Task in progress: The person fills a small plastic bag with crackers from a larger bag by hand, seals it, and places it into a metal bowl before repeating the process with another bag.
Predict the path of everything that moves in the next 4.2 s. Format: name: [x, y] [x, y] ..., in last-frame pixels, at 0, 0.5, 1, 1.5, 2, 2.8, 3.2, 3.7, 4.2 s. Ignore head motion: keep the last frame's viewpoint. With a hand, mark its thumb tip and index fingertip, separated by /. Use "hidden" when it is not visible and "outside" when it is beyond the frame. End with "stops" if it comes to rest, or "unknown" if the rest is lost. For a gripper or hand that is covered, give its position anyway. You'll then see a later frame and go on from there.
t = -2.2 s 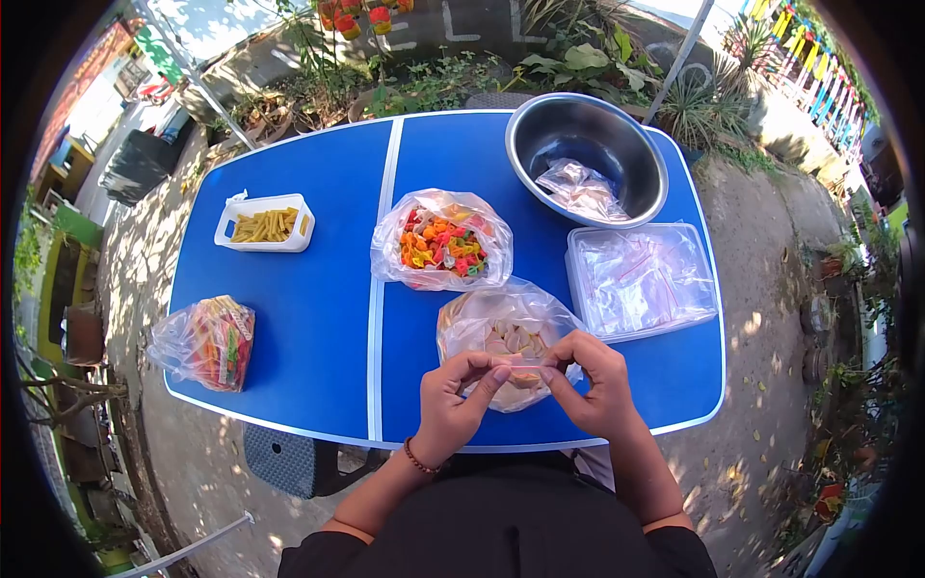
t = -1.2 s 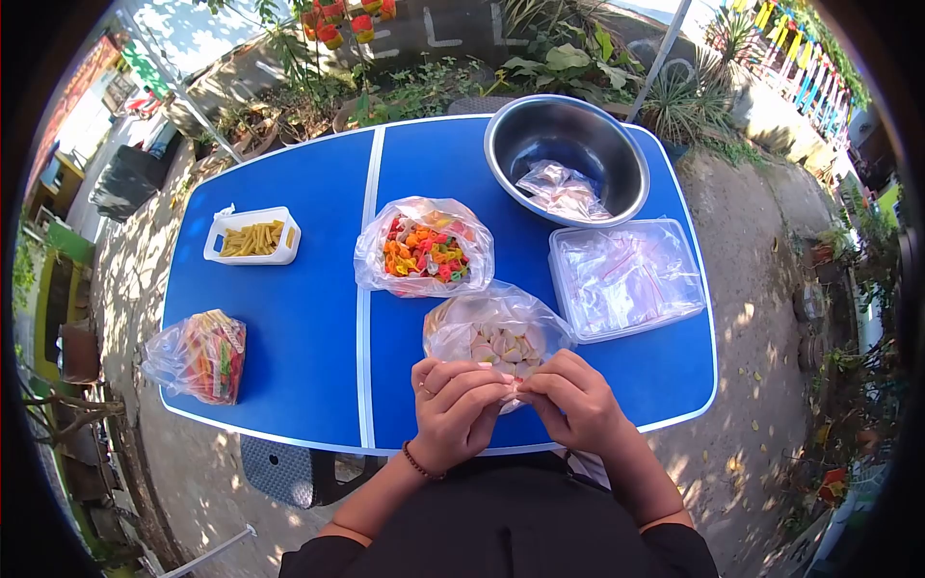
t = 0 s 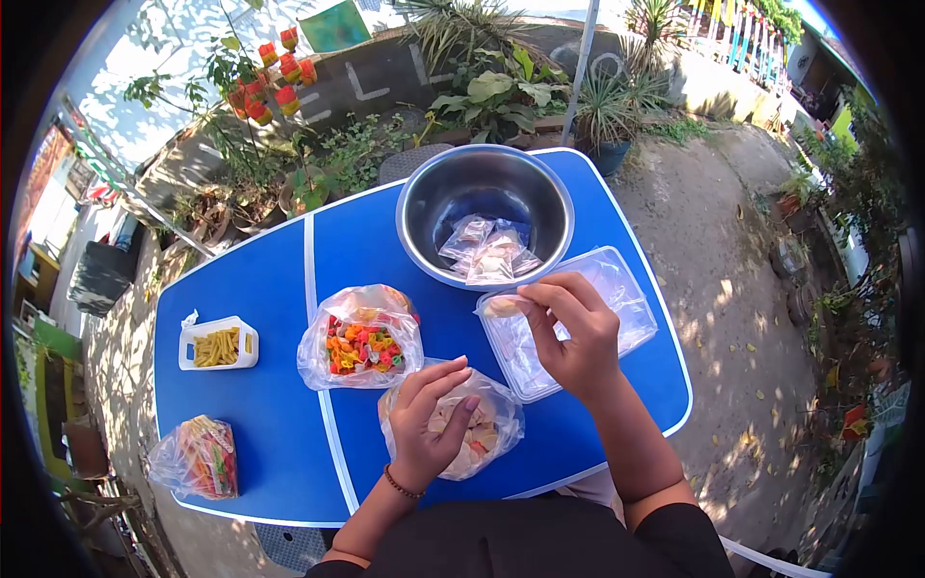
small clear zip bag: [503, 305] [497, 252] [497, 252] [497, 252] [497, 252] [497, 252] [497, 252] hidden hidden
small clear zip bag: hidden hidden hidden [466, 445] [454, 472] [443, 474] [444, 465] [441, 472] [418, 446]
left hand: [474, 398]/[467, 374] [470, 396]/[467, 378] [484, 426]/[484, 408] [462, 453]/[453, 436] [469, 501]/[460, 464] [454, 475]/[449, 461] [452, 469]/[445, 458] [449, 473]/[452, 448] [413, 448]/[425, 427]
right hand: [527, 304]/[527, 292] [522, 306]/[523, 297] [542, 350]/[541, 343] [495, 447]/[479, 438] [477, 487]/[474, 482] [467, 429]/[461, 419] [460, 452]/[452, 448] [461, 469]/[449, 466] [486, 442]/[479, 434]

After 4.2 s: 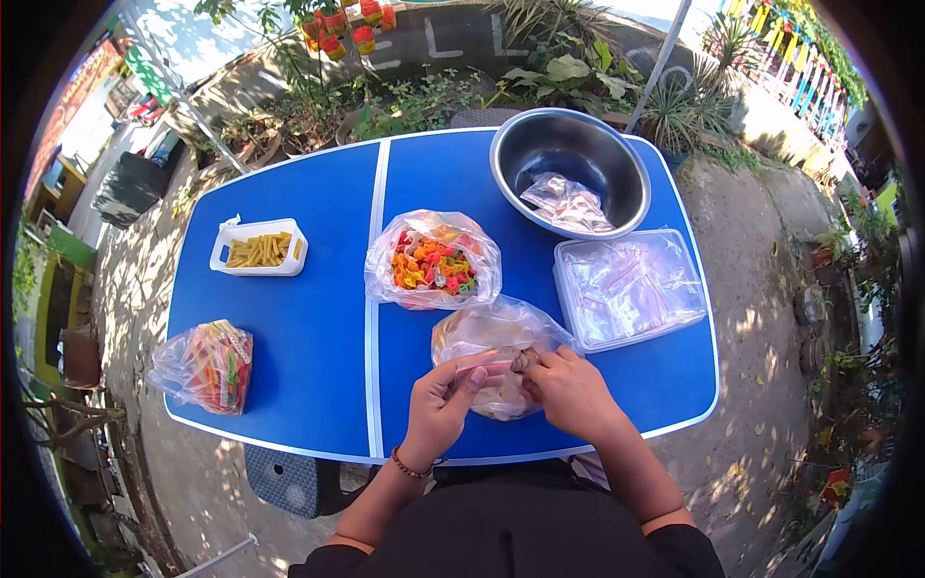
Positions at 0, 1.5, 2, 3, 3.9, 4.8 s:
small clear zip bag: [484, 373] [511, 396] [511, 399] [489, 374] [512, 392] [518, 395]
round yellow-edged cracker: [522, 361] [519, 383] [516, 389] hidden hidden hidden
left hand: [480, 373]/[494, 354] [519, 401]/[520, 384] [515, 399]/[521, 379] [480, 363]/[493, 352] [517, 396]/[519, 376] [503, 373]/[527, 369]
right hand: [540, 388]/[534, 379] [526, 386]/[536, 375] [531, 393]/[526, 386] [528, 391]/[530, 386] [542, 373]/[543, 359] [532, 381]/[525, 369]

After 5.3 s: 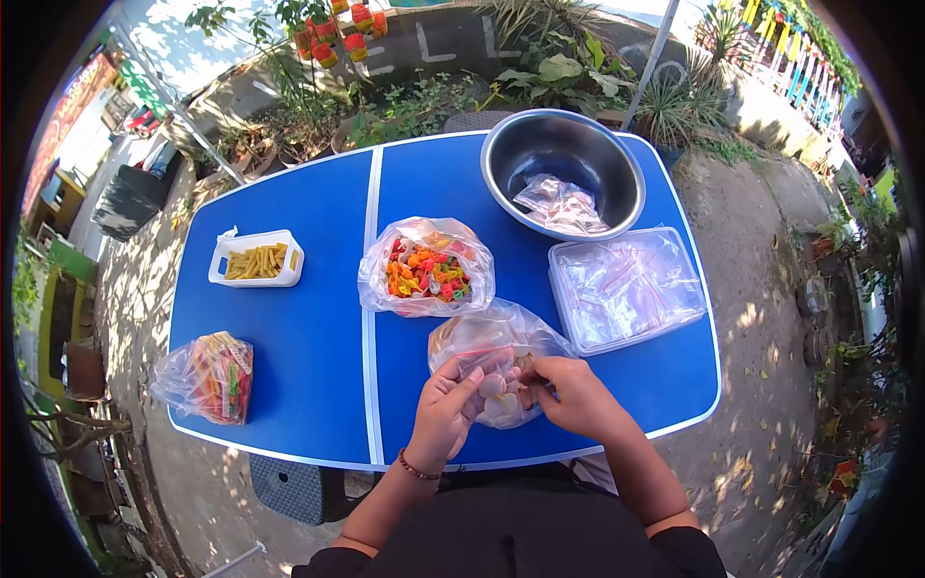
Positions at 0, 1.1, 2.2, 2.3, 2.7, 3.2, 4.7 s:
small clear zip bag: [487, 371] [469, 369] [466, 376] [467, 377] [474, 379] [511, 393] [473, 375]
left hand: [478, 368]/[493, 345] [460, 362]/[477, 343] [444, 365]/[467, 347] [445, 366]/[468, 348] [455, 365]/[478, 349] [512, 399]/[512, 385] [459, 366]/[476, 353]
right hand: [533, 386]/[523, 377] [529, 404]/[526, 387] [531, 372]/[526, 356] [533, 375]/[526, 356] [544, 375]/[534, 354] [532, 378]/[539, 366] [539, 370]/[539, 360]

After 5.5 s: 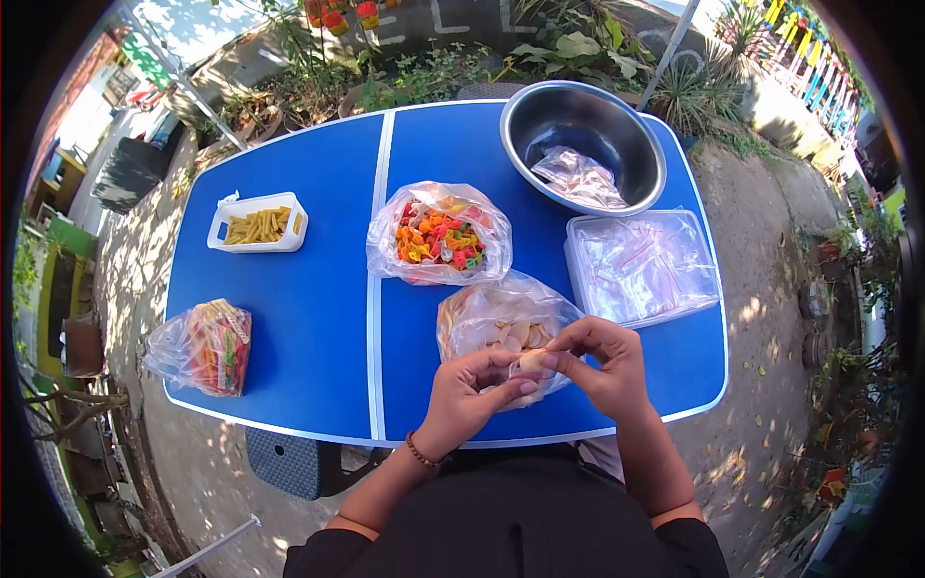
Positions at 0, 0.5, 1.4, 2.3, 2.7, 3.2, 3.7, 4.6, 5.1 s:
small clear zip bag: [528, 374] [492, 356] [522, 374] [488, 354] [479, 348] [522, 371] [523, 379] [528, 373] [523, 380]
left hand: [527, 387]/[528, 357] [489, 352]/[501, 335] [518, 379]/[516, 353] [482, 345]/[497, 326] [456, 334]/[482, 322] [523, 377]/[519, 358] [514, 368]/[527, 356] [505, 364]/[507, 351] [510, 365]/[507, 361]
right hand: [545, 361]/[549, 351] [539, 366]/[535, 353] [542, 360]/[545, 348] [536, 381]/[537, 369] [549, 361]/[551, 355] [547, 353]/[550, 342] [545, 371]/[544, 361] [561, 365]/[565, 358] [546, 380]/[553, 371]

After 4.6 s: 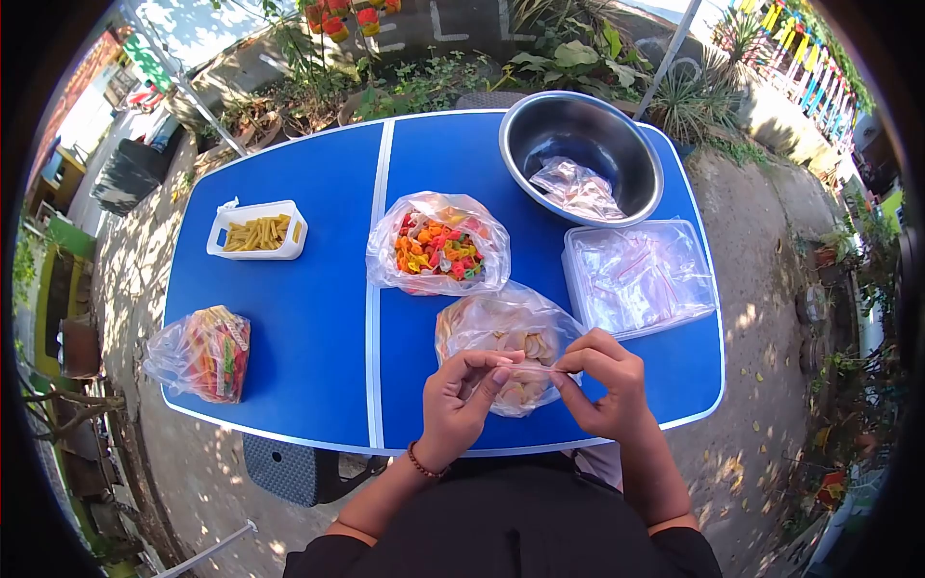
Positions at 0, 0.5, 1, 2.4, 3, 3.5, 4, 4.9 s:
small clear zip bag: [526, 383] [521, 389] [522, 395] [586, 187] [579, 185] stops
small clear zip bag: hidden hidden hidden hidden hidden [608, 278] [582, 332] [492, 388]
left hand: [503, 374]/[505, 361] [509, 375]/[505, 372] [522, 384]/[520, 378] [574, 324]/[566, 273] [582, 326]/[580, 292] [587, 355]/[589, 323] [572, 366]/[550, 309] [481, 393]/[478, 369]
right hand: [559, 375]/[562, 368] [544, 390]/[551, 381] [540, 391]/[542, 383] [627, 188]/[629, 184] [616, 264]/[609, 247] [622, 290]/[625, 283] [610, 347]/[611, 340] [498, 383]/[495, 376]

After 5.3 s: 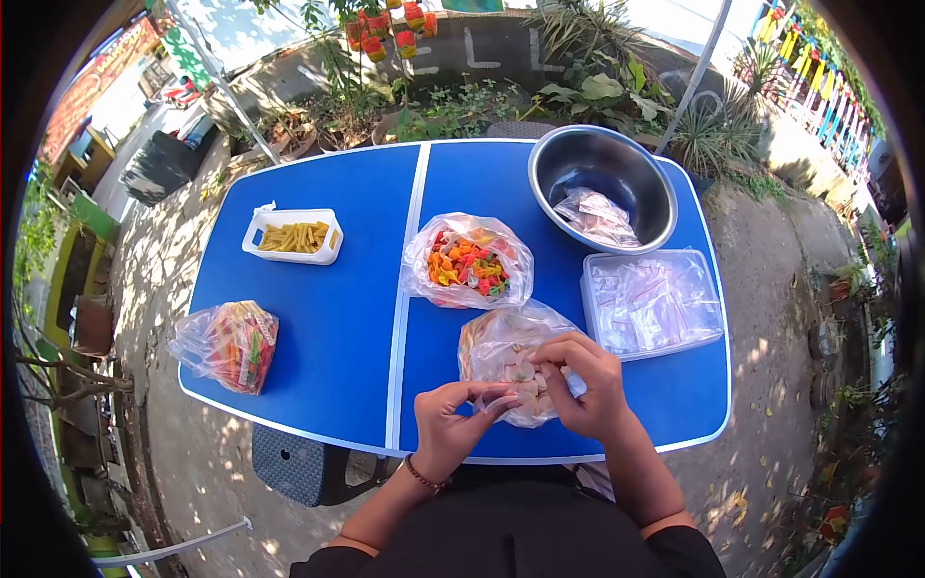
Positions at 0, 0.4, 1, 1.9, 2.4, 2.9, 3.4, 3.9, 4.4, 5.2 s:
small clear zip bag: [502, 402] [496, 400] [510, 401] [503, 387] [503, 394] [514, 403] [501, 382] [506, 385] [520, 404] [500, 380]
round pale cracker: hidden hidden hidden hidden [534, 359] [520, 389] hidden hidden hidden hidden
round yellow-edged cracker: hidden hidden hidden hidden hidden hidden hidden [545, 364] [525, 391] hidden
left hand: [512, 403]/[502, 385] [507, 401]/[496, 385] [520, 404]/[513, 382] [502, 381]/[513, 372] [509, 387]/[515, 380] [521, 402]/[528, 395] [495, 371]/[509, 361] [504, 380]/[513, 370] [527, 405]/[531, 390] [489, 363]/[509, 363]
right hand: [540, 379]/[534, 365] [519, 387]/[518, 373] [528, 395]/[529, 385] [544, 373]/[533, 359] [546, 365]/[541, 353] [538, 396]/[533, 387] [557, 381]/[548, 372] [556, 372]/[551, 365] [544, 391]/[542, 384] [536, 395]/[537, 390]

